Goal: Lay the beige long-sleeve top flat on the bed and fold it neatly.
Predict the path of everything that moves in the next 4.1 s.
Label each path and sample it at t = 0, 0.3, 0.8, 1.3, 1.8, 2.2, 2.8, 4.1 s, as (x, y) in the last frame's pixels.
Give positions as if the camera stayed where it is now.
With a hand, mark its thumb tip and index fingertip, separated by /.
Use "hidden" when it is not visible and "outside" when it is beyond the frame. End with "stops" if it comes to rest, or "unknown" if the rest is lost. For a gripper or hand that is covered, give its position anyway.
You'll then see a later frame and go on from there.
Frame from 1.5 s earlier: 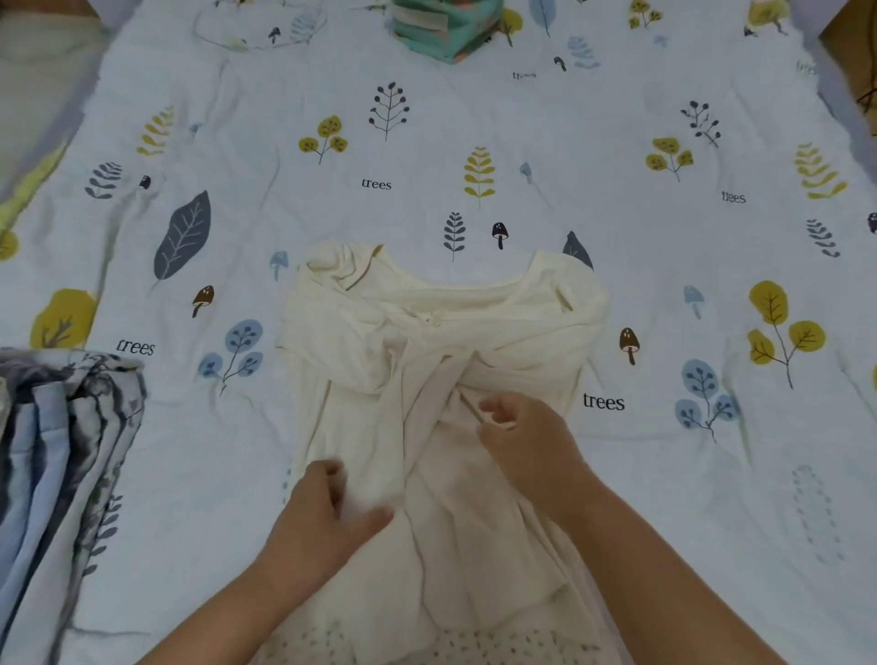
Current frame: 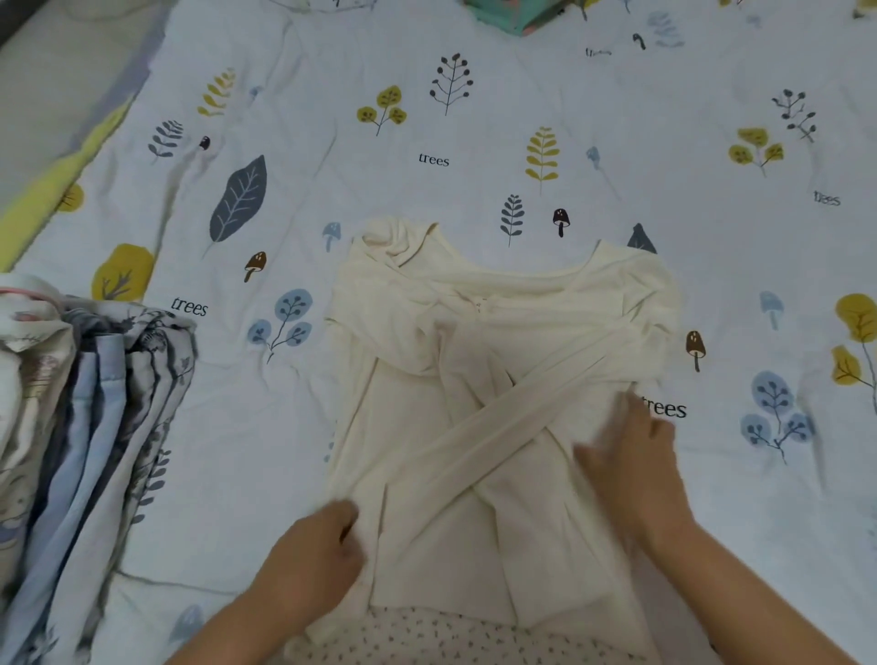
beige long-sleeve top: (486, 441) (484, 456) (476, 451) (506, 324) (499, 328) (495, 425) (497, 414) (438, 388)
left hand: (355, 533)/(346, 544) (251, 581)/(327, 499) (276, 589)/(369, 543) (383, 255)/(388, 260) (396, 297)/(346, 294) (352, 408)/(342, 406) (351, 304)/(333, 312) (418, 313)/(448, 302)
right hand: (575, 443)/(617, 397) (617, 559)/(582, 508) (599, 627)/(562, 588) (655, 317)/(643, 334) (602, 332)/(657, 334) (629, 436)/(665, 413) (657, 339)/(681, 335) (470, 374)/(491, 300)

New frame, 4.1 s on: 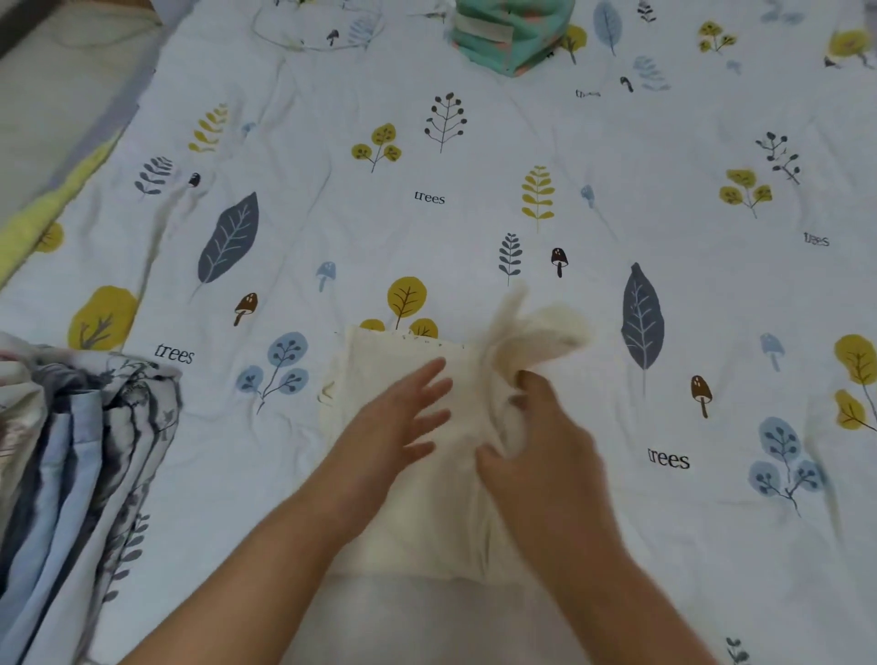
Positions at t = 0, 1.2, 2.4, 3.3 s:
beige long-sleeve top: (445, 452) (416, 462) hidden hidden
left hand: (423, 372)/(454, 358) (391, 445)/(342, 381) unknown
right hand: (478, 437)/(499, 358) (458, 459)/(499, 405) unknown

